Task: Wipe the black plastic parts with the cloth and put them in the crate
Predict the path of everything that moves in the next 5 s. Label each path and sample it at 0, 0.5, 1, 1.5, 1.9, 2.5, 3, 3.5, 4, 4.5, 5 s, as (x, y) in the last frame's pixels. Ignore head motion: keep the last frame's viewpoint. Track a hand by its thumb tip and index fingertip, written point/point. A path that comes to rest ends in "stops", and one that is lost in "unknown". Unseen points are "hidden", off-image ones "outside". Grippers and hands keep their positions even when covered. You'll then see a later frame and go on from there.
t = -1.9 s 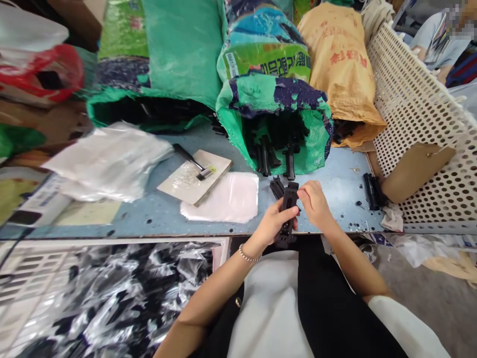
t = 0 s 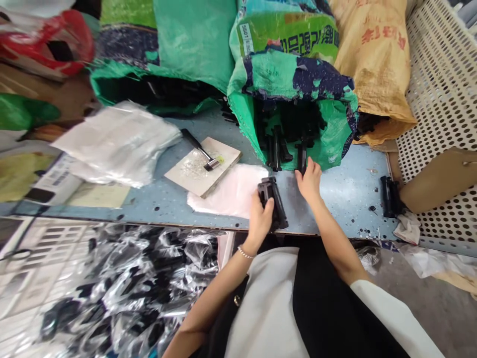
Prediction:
black plastic part: (265, 196) (284, 198) (317, 200) stops
black plastic part: (277, 204) (346, 205) stops
black plastic part: (302, 159) (300, 179) (332, 183) (298, 191) (293, 183) (293, 205) (317, 197) stops
black plastic part: (284, 147) (284, 147) (284, 147) (284, 147) (284, 147) (284, 147) (285, 180) (278, 190) (290, 207) (300, 205) (300, 205)
black plastic part: (274, 153) (274, 153) (274, 153) (274, 153) (274, 153) (274, 153) (274, 153) (274, 153) (278, 150) (276, 190) (268, 195)
left hand: (273, 199)/(268, 187) (292, 182)/(293, 171) (325, 183)/(326, 177) (302, 191)/(299, 179) (294, 184)/(285, 168) (290, 194)/(291, 189) (289, 175)/(285, 165) (287, 188)/(283, 180) (284, 200)/(284, 188) (292, 194)/(288, 187) (280, 194)/(280, 194)
right hand: (301, 169)/(303, 163) (311, 196)/(304, 192) (340, 199)/(334, 195) (312, 197)/(308, 202) (296, 210)/(293, 211) (292, 160)/(295, 152) (303, 202)/(300, 186) (294, 205)/(292, 209) (277, 159)/(288, 151) (299, 188)/(293, 185) (273, 224)/(278, 217)

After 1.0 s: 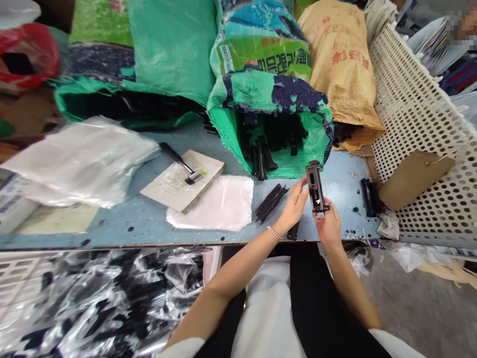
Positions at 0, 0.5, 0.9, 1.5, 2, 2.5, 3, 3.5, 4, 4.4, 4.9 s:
black plastic part: (315, 187) (280, 197) (276, 189) (281, 211) (303, 202) stops
black plastic part: (268, 156) (268, 156) (268, 156) (268, 156) (268, 187) (262, 197) (278, 214) (284, 210) stops
black plastic part: (259, 161) (259, 161) (259, 161) (259, 161) (259, 161) (259, 161) (262, 158) (257, 198) (250, 203) (253, 215) (258, 232)
left hand: (308, 187)/(310, 181) (284, 196)/(283, 186) (278, 190)/(269, 176) (277, 200)/(278, 195) (272, 182)/(269, 172) (270, 194)/(267, 187) (272, 206)/(271, 195) (275, 201)/(272, 194) (264, 201)/(265, 201) (258, 207)/(250, 194) (270, 218)/(275, 204)
right hand: (323, 202)/(318, 199) (295, 202)/(292, 207) (282, 216)/(279, 217) (276, 167)/(280, 159) (287, 207)/(284, 192) (279, 211)/(278, 215) (262, 167)/(272, 159) (282, 194)/(277, 191) (259, 232)/(265, 225) (283, 215)/(284, 206) (284, 227)/(274, 203)

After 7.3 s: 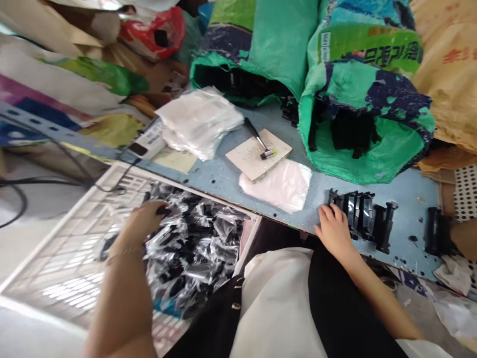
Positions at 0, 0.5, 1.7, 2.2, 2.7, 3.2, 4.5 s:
black plastic part: (358, 214) (358, 214) (358, 214) (358, 214) (323, 202) (336, 212) (316, 198)
black plastic part: (337, 204) (321, 202) (302, 205) (275, 203) (146, 236) hidden hidden
clear plastic bag: hidden (277, 185) (283, 182) (273, 195) (153, 237) hidden hidden
right hand: (317, 222)/(317, 209) (326, 218)/(333, 203) (317, 211)/(302, 217) (298, 244)/(292, 218) (328, 212)/(314, 208) (329, 223)/(341, 208) (322, 204)/(304, 202)

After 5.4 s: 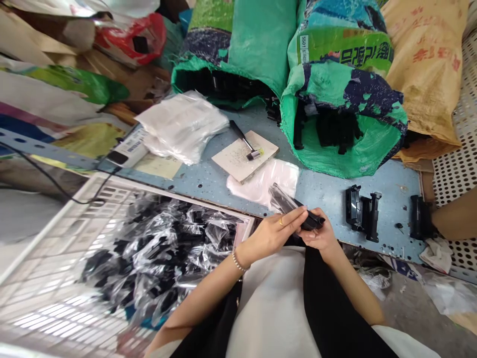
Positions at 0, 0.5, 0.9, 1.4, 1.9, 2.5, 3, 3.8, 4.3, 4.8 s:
black plastic part: (355, 208) (355, 208) (355, 208) (332, 193) (318, 193) (302, 168) (293, 202) (169, 238) hidden hidden
black plastic part: (373, 217) (373, 217) (373, 217) (373, 217) (373, 217) (373, 217) (373, 217) (369, 211) (338, 197) (311, 202)
black plastic part: (300, 212) (307, 210) (298, 204) (122, 262) hidden hidden hidden hidden hidden hidden
clear plastic bag: (288, 204) (299, 196) (295, 195) (137, 257) hidden hidden hidden hidden hidden hidden
clear plastic bag: hidden hidden hidden (268, 184) (270, 184) (272, 185) (275, 183) (176, 239) hidden hidden
left hand: (282, 223)/(301, 209) (268, 207)/(282, 187) (296, 233)/(310, 215) (141, 255)/(151, 247) (279, 192)/(277, 192) (276, 187)/(276, 191) (269, 196)/(281, 174) (164, 231)/(165, 232) (277, 195)/(277, 192) (279, 187)/(280, 193)
right hand: (308, 212)/(299, 223) (316, 213)/(295, 212) (295, 229)/(294, 213) (333, 199)/(328, 184) (325, 205)/(331, 192) (303, 172)/(298, 175) (300, 203)/(287, 212) (361, 201)/(371, 189) (341, 214)/(331, 209) (318, 210)/(312, 214)

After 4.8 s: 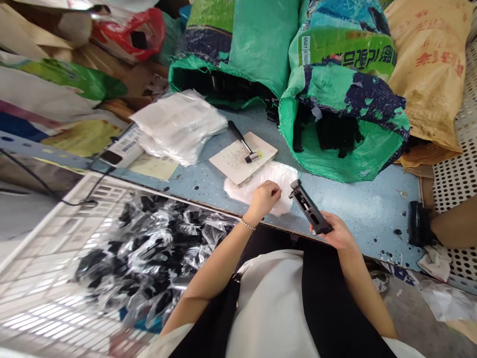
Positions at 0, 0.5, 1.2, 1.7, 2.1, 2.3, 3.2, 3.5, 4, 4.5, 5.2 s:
black plastic part: (310, 208) (299, 200) (211, 267) hidden hidden hidden hidden hidden hidden hidden hidden
black plastic part: hidden hidden hidden hidden (354, 136) (349, 145) (323, 194) (334, 215) (360, 222) stops
black plastic part: hidden hidden hidden hidden hidden hidden (342, 134) (335, 135) (339, 173) (336, 184) (349, 212)
black plastic part: hidden hidden hidden hidden hidden hidden (356, 128) (356, 128) (356, 128) (356, 128) (346, 134)
clear plastic bag: (271, 188) (276, 188) (233, 259) hidden hidden hidden hidden hidden hidden hidden hidden
left hand: (278, 191)/(278, 196) (271, 200)/(281, 183) (208, 252)/(221, 248) unknown
right hand: (317, 215)/(311, 219) (306, 208)/(296, 208) (297, 237)/(287, 227) (307, 214)/(302, 211) (343, 137)/(349, 134) (343, 160)/(343, 154) (323, 214)/(321, 216) (331, 144)/(335, 144) (351, 188)/(339, 187) (328, 210)/(324, 212) (346, 144)/(346, 141)

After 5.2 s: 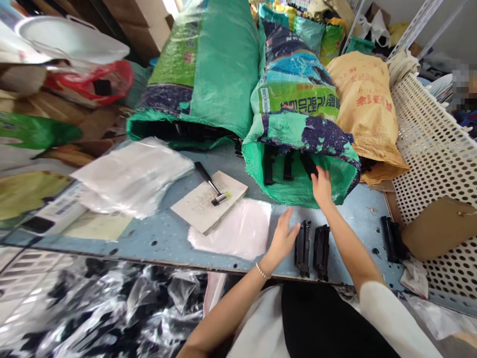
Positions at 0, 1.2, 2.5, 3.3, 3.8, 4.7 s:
black plastic part: (309, 166) (286, 255) (299, 247) (300, 257) stops
black plastic part: (288, 165) (288, 165) (289, 166) (287, 242) (269, 232) (292, 249)
black plastic part: (268, 168) (268, 168) (268, 168) (268, 168) (268, 168) (273, 178)
left hand: (299, 222)/(292, 206) (293, 247)/(289, 220) (292, 238)/(293, 221) (295, 244)/(282, 213) (273, 226)/(262, 204) (280, 219)/(275, 204)
right hand: (313, 173)/(313, 170) (296, 242)/(305, 242) (287, 170)/(293, 169) (294, 227)/(297, 220) (279, 254)/(285, 262) (277, 186)/(278, 185)

